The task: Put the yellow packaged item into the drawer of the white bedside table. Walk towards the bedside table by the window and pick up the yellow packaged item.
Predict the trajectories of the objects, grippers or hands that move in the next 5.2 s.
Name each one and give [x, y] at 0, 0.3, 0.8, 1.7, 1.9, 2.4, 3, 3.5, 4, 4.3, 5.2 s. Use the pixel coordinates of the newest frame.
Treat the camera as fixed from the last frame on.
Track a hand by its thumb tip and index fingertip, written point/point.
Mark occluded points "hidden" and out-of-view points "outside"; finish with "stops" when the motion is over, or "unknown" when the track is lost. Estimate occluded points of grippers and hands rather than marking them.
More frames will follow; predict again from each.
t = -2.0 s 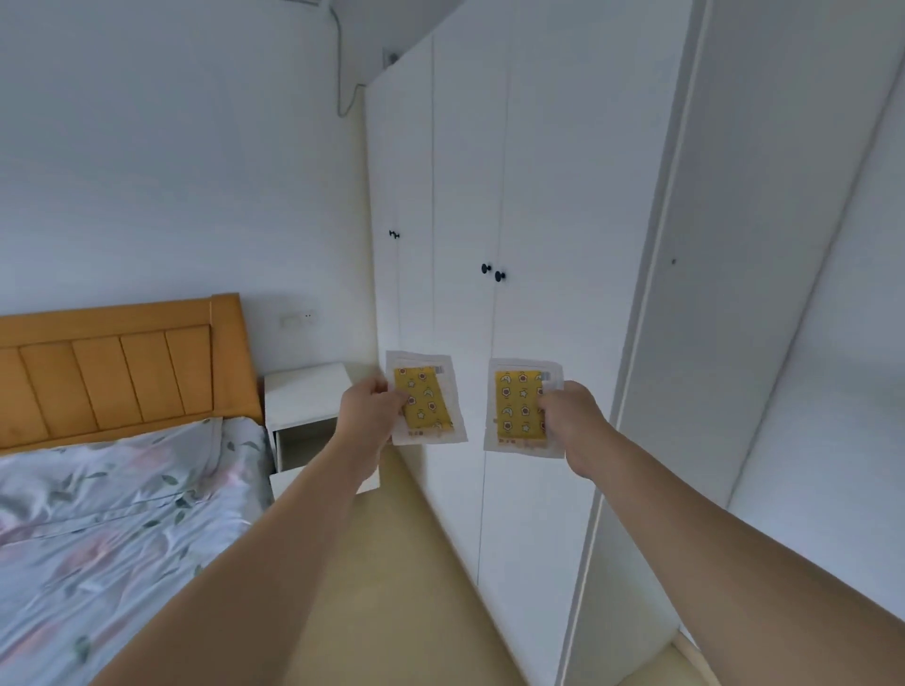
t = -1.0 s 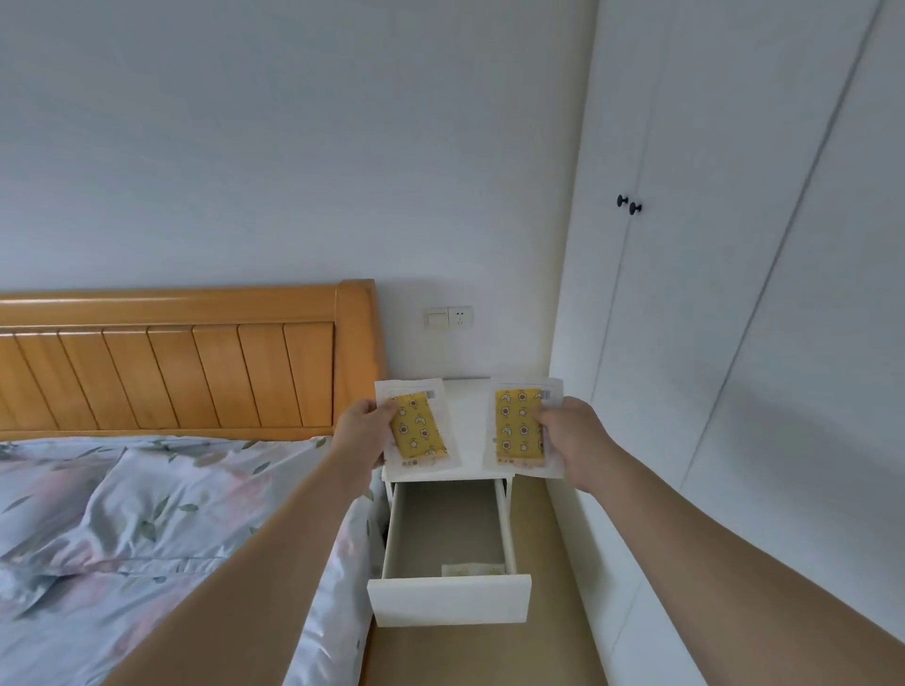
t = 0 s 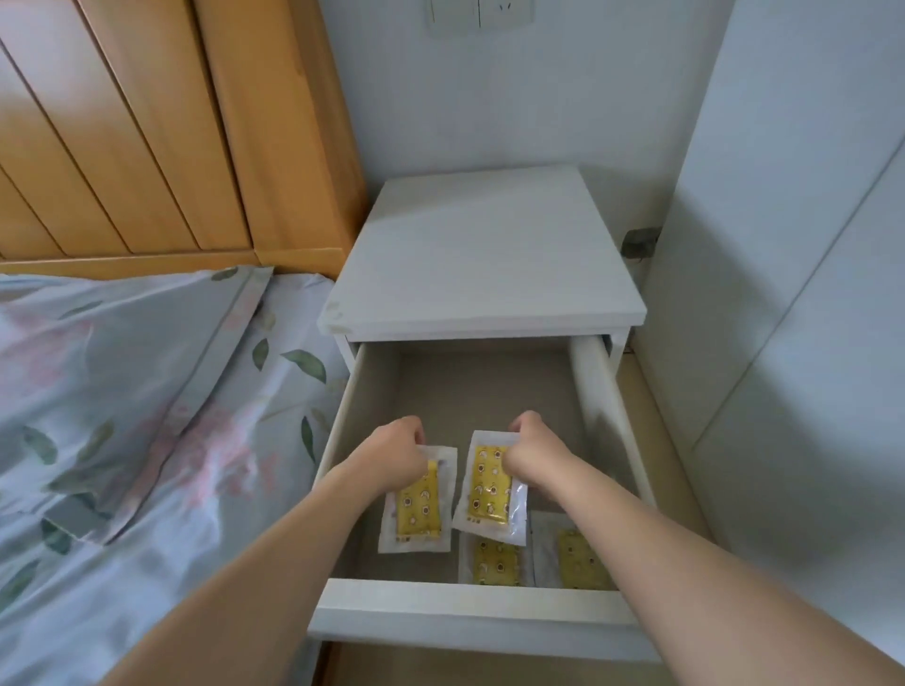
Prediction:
yellow patterned packet in white wrapper: [419, 499] [390, 539] [394, 555] [56, 521] [56, 521] hidden hidden hidden hidden hidden hidden
yellow patterned packet in white wrapper: [492, 485] [462, 522] [456, 555] [285, 529] [285, 529] hidden hidden hidden hidden hidden hidden
left hand: [413, 456]/[423, 449] [396, 493]/[399, 498] [389, 498]/[389, 493] unknown
right hand: [516, 459]/[511, 429] [483, 485]/[479, 480] [480, 510]/[477, 510] unknown

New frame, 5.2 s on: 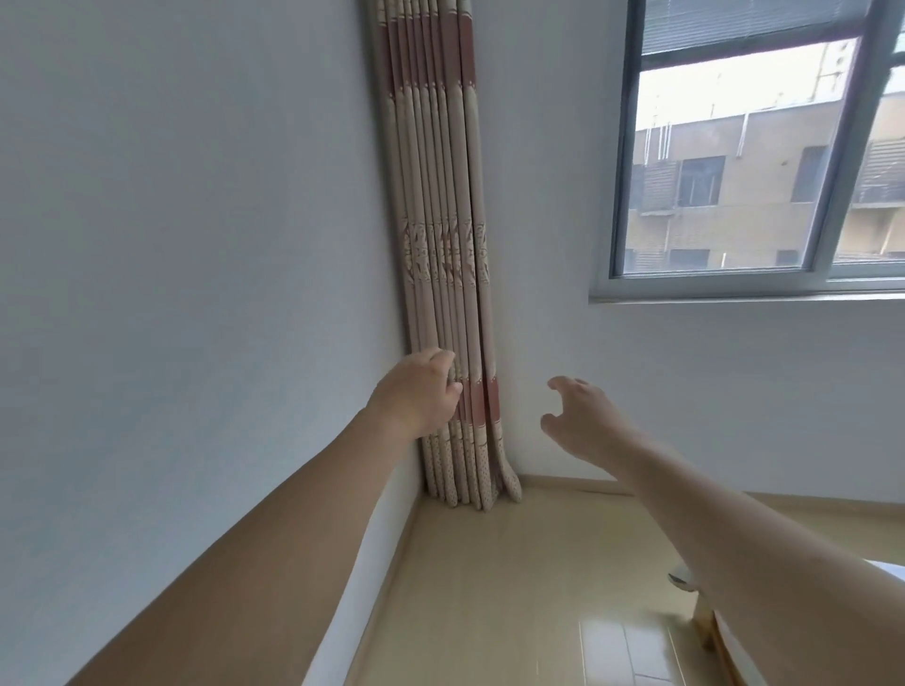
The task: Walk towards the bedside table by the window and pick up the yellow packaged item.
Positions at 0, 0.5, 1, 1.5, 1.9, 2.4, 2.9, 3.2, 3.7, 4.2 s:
left hand: [456, 381]/[448, 362] [532, 290]/[527, 276] [648, 268]/[648, 256] [755, 253]/[761, 243] [865, 246]/[874, 241] outside outside outside outside outside
right hand: [550, 410]/[550, 378] [587, 309]/[592, 292] [688, 285]/[698, 276] [784, 268]/[798, 262] [891, 263]/outside outside outside outside outside outside

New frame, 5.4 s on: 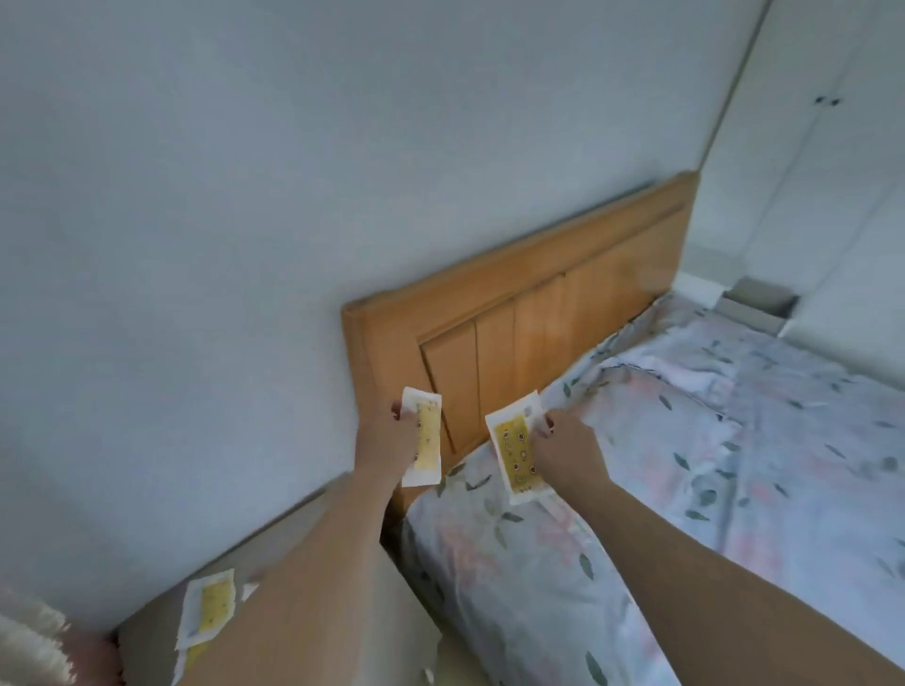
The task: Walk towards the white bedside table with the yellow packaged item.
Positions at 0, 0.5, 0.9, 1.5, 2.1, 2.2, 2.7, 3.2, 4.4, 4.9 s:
yellow patterned packet in white wrapper: [423, 436] outside hidden hidden hidden hidden hidden hidden hidden outside
yellow patterned packet in white wrapper: [519, 450] outside hidden hidden hidden hidden hidden hidden hidden outside
left hand: [405, 403]/[406, 405] outside unknown
right hand: [547, 434]/[545, 445] outside unknown

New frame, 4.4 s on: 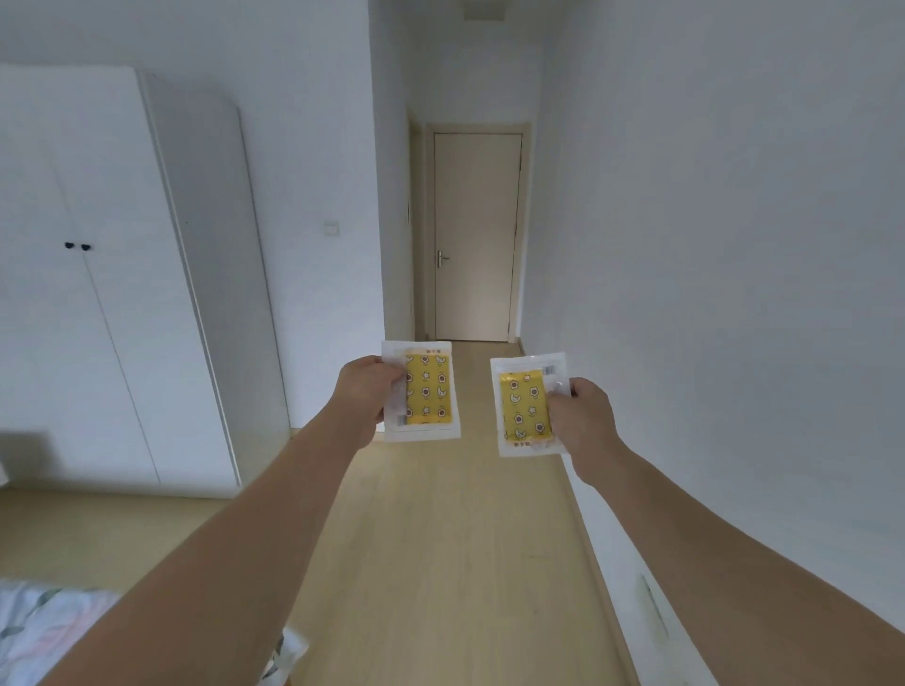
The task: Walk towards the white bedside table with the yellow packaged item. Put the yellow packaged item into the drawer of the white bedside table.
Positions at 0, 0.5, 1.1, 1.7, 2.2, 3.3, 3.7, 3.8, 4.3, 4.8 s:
yellow patterned packet in white wrapper: [424, 390] [414, 322] [300, 282] [187, 265] [83, 253] outside outside outside outside outside
yellow patterned packet in white wrapper: [529, 405] [464, 325] [333, 279] [211, 266] [102, 256] outside outside outside outside outside
left hand: [399, 372]/[404, 370] [396, 317]/[399, 317] [273, 299]/[277, 296] [142, 293]/[148, 290] [17, 290]/[22, 290] outside outside outside outside outside
right hand: [559, 395]/[539, 389] [478, 322]/[469, 321] [341, 292]/[335, 292] [209, 287]/[203, 289] [87, 283]/[78, 285] outside outside outside outside outside

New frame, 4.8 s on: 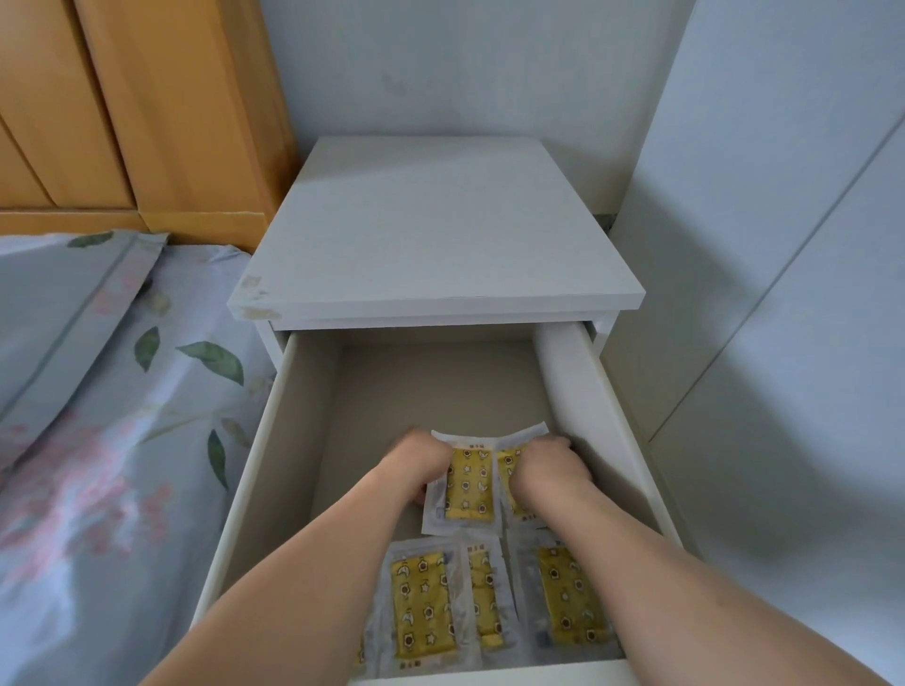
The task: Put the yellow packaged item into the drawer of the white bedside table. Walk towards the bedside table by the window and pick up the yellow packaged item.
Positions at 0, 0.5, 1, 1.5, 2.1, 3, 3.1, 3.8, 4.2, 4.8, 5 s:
left hand: [438, 458]/[447, 468] [406, 259]/[402, 278] unknown
right hand: [542, 469]/[555, 431] [580, 285]/[578, 270] unknown

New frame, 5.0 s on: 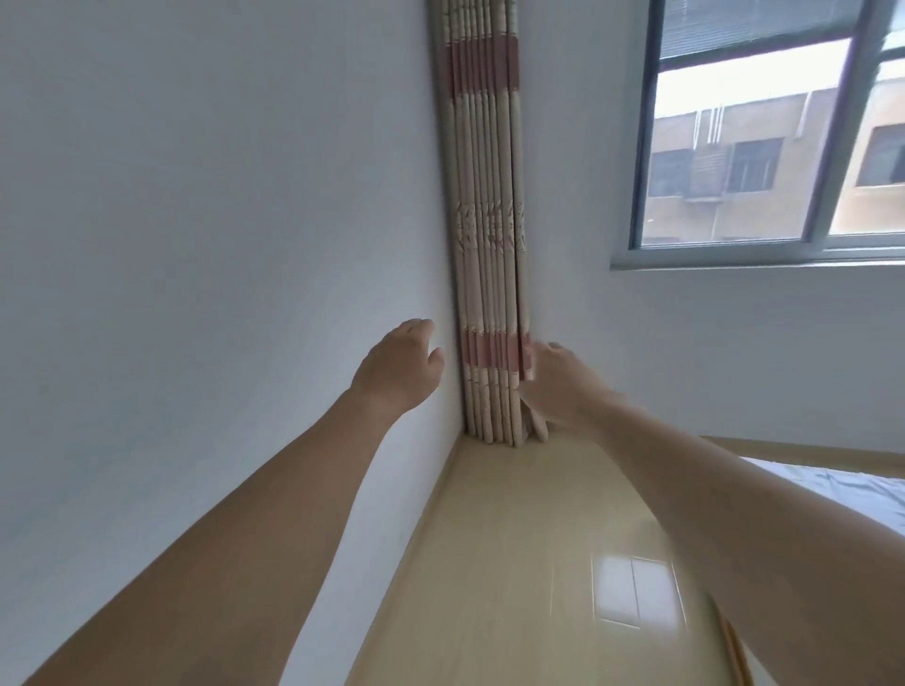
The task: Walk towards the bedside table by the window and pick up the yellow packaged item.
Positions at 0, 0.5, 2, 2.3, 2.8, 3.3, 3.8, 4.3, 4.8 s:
left hand: [436, 348]/[428, 328] [540, 298]/[537, 287] [728, 217]/[733, 212] [789, 216]/[795, 213] outside outside outside outside outside
right hand: [530, 380]/[529, 357] [604, 316]/[604, 306] [758, 233]/[766, 231] [811, 232]/[824, 231] outside outside outside outside outside

